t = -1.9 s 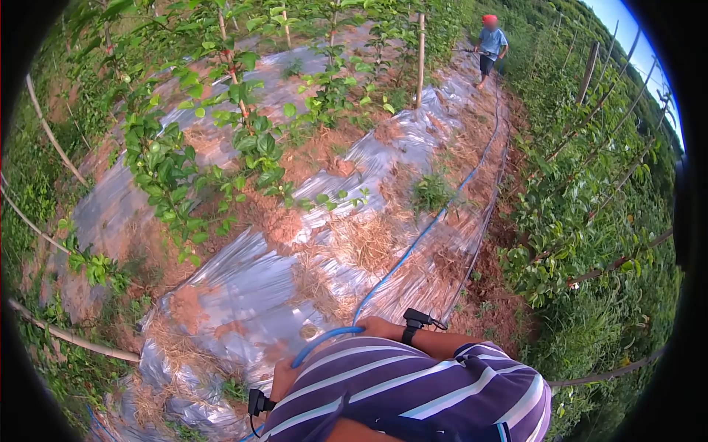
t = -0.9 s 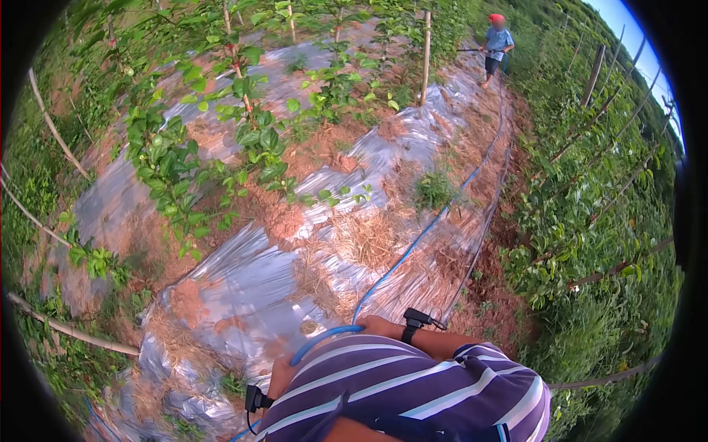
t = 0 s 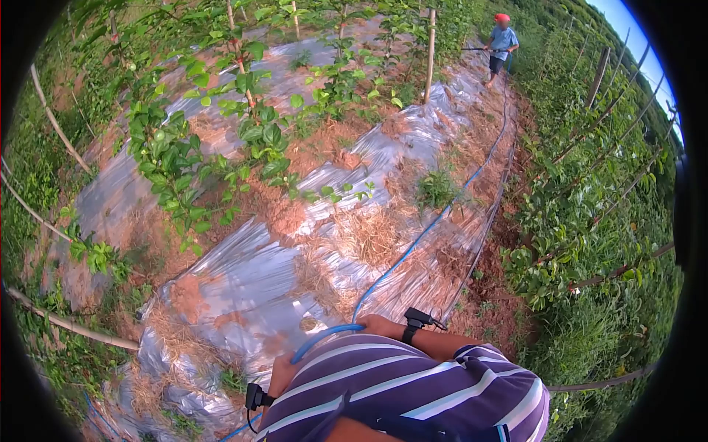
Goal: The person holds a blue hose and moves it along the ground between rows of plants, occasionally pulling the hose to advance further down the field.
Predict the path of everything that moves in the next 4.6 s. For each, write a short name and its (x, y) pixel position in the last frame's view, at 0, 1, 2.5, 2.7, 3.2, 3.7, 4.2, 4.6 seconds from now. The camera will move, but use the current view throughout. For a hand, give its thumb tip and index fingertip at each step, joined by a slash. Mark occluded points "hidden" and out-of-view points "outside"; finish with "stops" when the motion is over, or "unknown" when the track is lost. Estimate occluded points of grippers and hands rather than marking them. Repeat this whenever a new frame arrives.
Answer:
blue hose: (323, 334) (324, 334) (323, 335) (324, 334) (333, 330) (354, 323) (354, 327) (326, 335)
left hand: (305, 359)/(302, 360) (306, 358)/(301, 361) (306, 357)/(301, 360) (306, 357)/(302, 360) (316, 355)/(309, 357) (340, 354)/(335, 352) (336, 359)/(331, 356) (310, 359)/(304, 357)
right hand: (355, 335)/(355, 331) (357, 335)/(358, 331) (357, 334)/(355, 330) (357, 333)/(356, 330) (367, 327)/(367, 325) (383, 319)/(381, 316) (383, 322)/(380, 319) (358, 329)/(357, 327)

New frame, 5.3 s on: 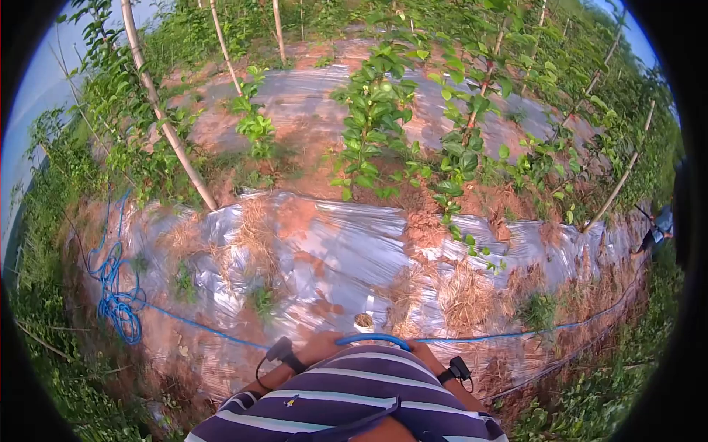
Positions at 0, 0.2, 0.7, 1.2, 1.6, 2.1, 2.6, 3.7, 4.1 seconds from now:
blue hose: (374, 336) (381, 339) (395, 349) (393, 348) stops
left hand: (352, 346)/(345, 344) (355, 348)/(346, 346) (361, 353)/(356, 351) stops
right hand: (400, 353)/(401, 351) (404, 357)/(405, 354) (416, 367)/(417, 364) (414, 366)/(416, 363) (408, 364)/(410, 358) stops

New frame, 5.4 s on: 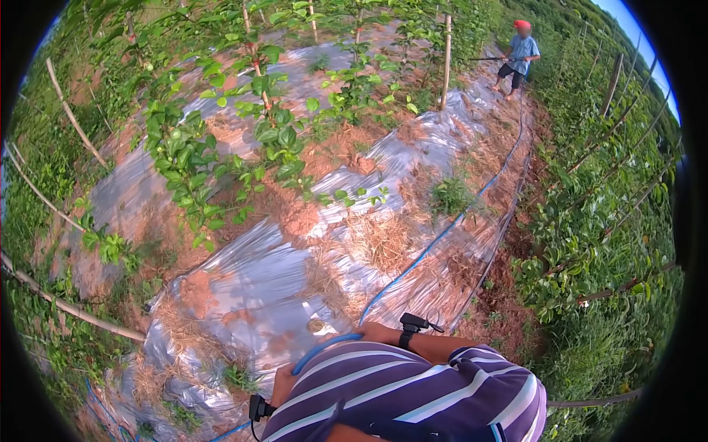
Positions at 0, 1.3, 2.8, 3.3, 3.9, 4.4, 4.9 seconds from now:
blue hose: (324, 344) (352, 332) (303, 346) (317, 341) (352, 312) (353, 270) (320, 292)
left hand: (308, 370)/(304, 371) (340, 359)/(332, 362) (286, 368)/(278, 371) (299, 366)/(294, 368) (312, 330)/(305, 331) (308, 331)/(305, 335) (277, 342)/(273, 348)
right hand: (356, 343)/(356, 338) (383, 327)/(383, 324) (334, 349)/(341, 345) (348, 342)/(351, 337) (407, 315)/(408, 310) (411, 302)/(422, 308) (370, 310)/(384, 315)

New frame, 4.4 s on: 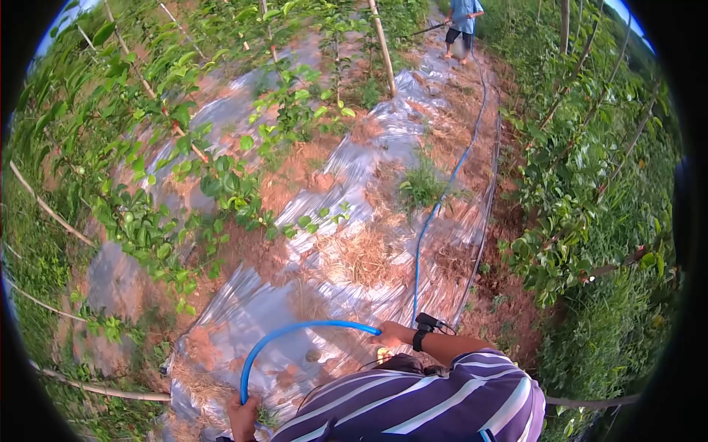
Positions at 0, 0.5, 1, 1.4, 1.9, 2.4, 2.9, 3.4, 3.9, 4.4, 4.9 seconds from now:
blue hose: (292, 328) (264, 355) (260, 386) (276, 393) (309, 368) (307, 363) (290, 372) (285, 377) (286, 376) (284, 381) (287, 382)
left hand: (253, 396)/(254, 398) (239, 403)/(237, 408) (237, 410)/(237, 403) (258, 417)/(256, 415) (292, 392)/(288, 393) (294, 391)/(292, 389) (278, 399)/(276, 398) stops
right hand: (370, 341)/(386, 342) (319, 362)/(337, 362) (296, 395)/(315, 393) (302, 391)/(319, 390) (336, 363)/(349, 360) (336, 360)/(347, 358) (319, 369)/(332, 367) (312, 377)/(326, 375) (312, 376)/(327, 375) (303, 380)/(313, 375) (308, 383)/(321, 379)

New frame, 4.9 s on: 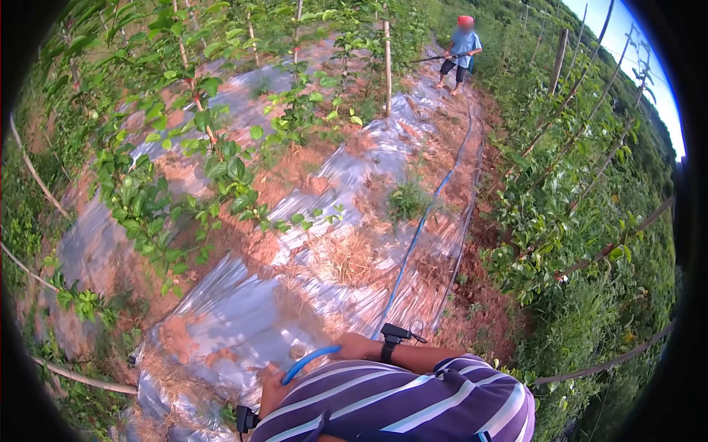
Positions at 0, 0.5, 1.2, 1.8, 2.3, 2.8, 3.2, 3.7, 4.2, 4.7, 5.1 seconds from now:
blue hose: (308, 357) (308, 357) (309, 359) (309, 359) (310, 360) (316, 355) (319, 342) (322, 304) (350, 325) (296, 333) (261, 347)
left hand: (298, 379)/(293, 378) (297, 377)/(293, 378) (299, 379)/(295, 379) (298, 379)/(295, 379) (299, 379)/(296, 378) (301, 376)/(294, 378) (302, 360)/(295, 362) (290, 367)/(283, 371) (354, 339)/(345, 343) (197, 385)/(189, 383) (224, 402)/(209, 396)
right hand: (330, 357)/(339, 355) (332, 355)/(340, 355) (333, 357)/(339, 356) (334, 357)/(341, 356) (332, 360)/(343, 357) (341, 353)/(346, 351) (360, 339)/(362, 335) (388, 310)/(395, 308) (366, 321)/(370, 315) (378, 299)/(378, 293) (318, 340)/(322, 331)

